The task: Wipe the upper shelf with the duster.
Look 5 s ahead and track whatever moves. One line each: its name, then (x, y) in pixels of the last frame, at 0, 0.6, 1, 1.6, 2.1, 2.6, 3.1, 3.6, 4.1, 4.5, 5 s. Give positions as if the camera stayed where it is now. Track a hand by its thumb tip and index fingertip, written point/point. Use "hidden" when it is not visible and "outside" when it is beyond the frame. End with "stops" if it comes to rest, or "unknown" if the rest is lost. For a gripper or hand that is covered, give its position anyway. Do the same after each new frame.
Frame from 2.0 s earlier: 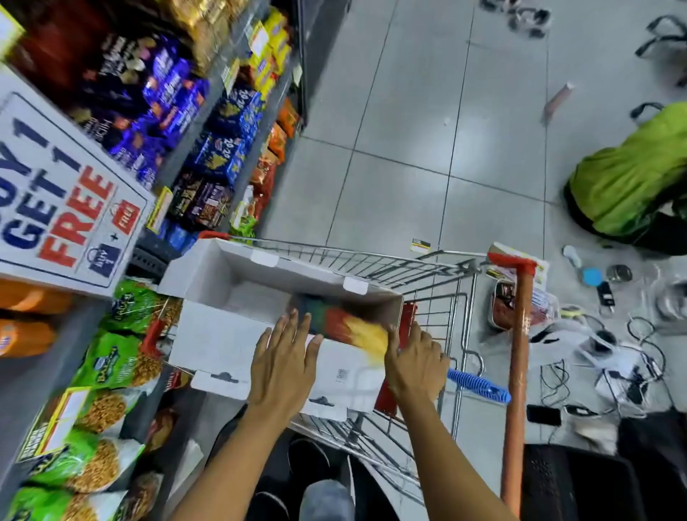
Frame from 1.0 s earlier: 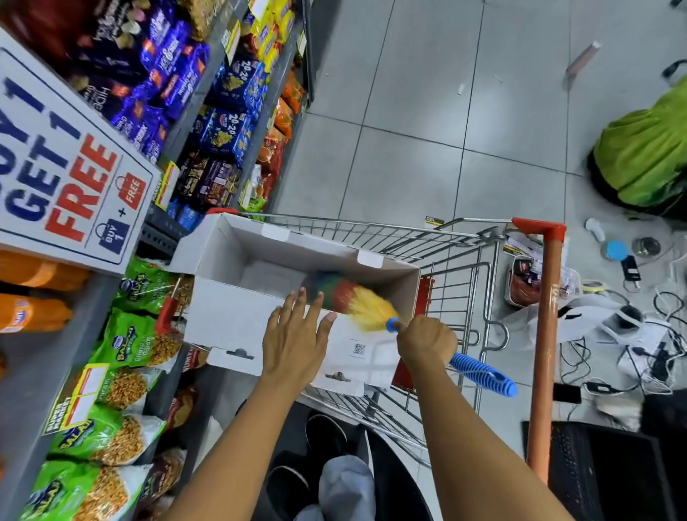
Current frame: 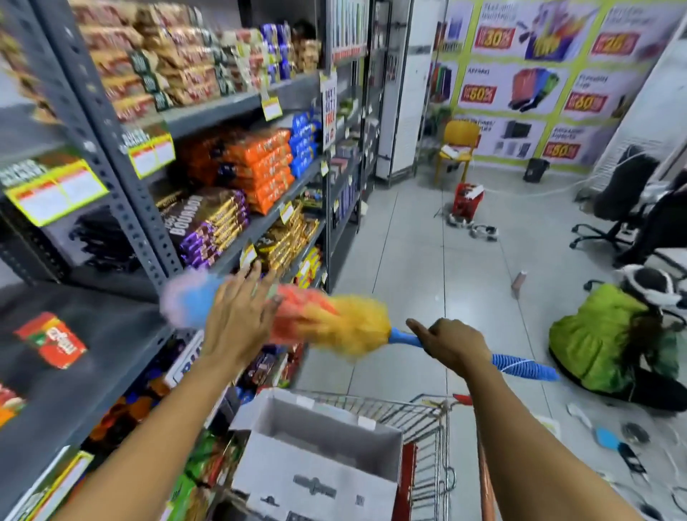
multicolored duster with blue handle: (352, 325) (60, 187) outside outside outside hidden hidden hidden hidden hidden hidden
left hand: (281, 292)/(270, 266) outside unknown
right hand: (408, 321)/(433, 353) (173, 189)/(232, 241) outside outside outside unknown

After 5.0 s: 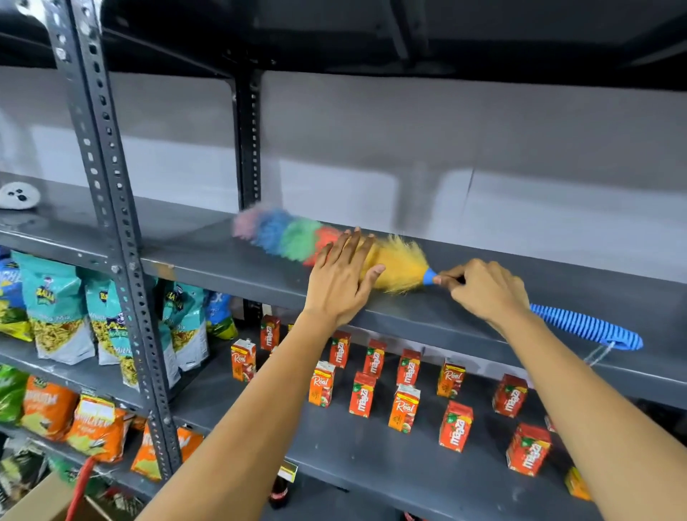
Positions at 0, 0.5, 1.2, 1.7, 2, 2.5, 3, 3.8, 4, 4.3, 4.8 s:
multicolored duster with blue handle: (397, 264) (619, 319) outside (655, 354) (645, 356) (686, 347) (495, 292) (484, 295) (529, 317) outside (596, 351)
left hand: (378, 264)/(368, 235) (555, 305)/(543, 269) (590, 320)/(562, 276) (588, 316)/(565, 274) (575, 310)/(559, 273) (577, 309)/(556, 273) (448, 263)/(432, 240) (448, 262)/(435, 243) (449, 265)/(435, 244) (470, 274)/(454, 249) (537, 297)/(516, 264)
right hand: (438, 272)/(434, 270) outside outside outside outside outside (524, 303)/(539, 312) (519, 308)/(524, 305) (584, 336)/(589, 329) outside (666, 382)/(674, 377)

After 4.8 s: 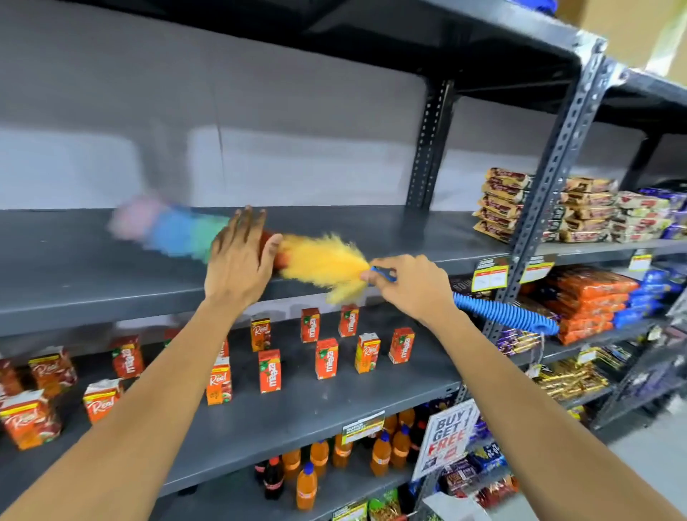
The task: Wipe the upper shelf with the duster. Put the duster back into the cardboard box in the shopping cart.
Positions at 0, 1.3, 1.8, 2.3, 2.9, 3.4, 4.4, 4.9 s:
multicolored duster with blue handle: (325, 264) (469, 249) (324, 248) (257, 315) (419, 467) outside outside outside
left hand: (275, 235)/(260, 211) (392, 252)/(380, 226) (315, 223)/(301, 197) (272, 187)/(258, 172) (406, 361)/(400, 336) (486, 498)/(477, 476) outside outside
right hand: (361, 270)/(369, 266) (482, 256)/(495, 267) (334, 254)/(341, 251) (305, 315)/(301, 309) (436, 443)/(466, 445) outside outside outside

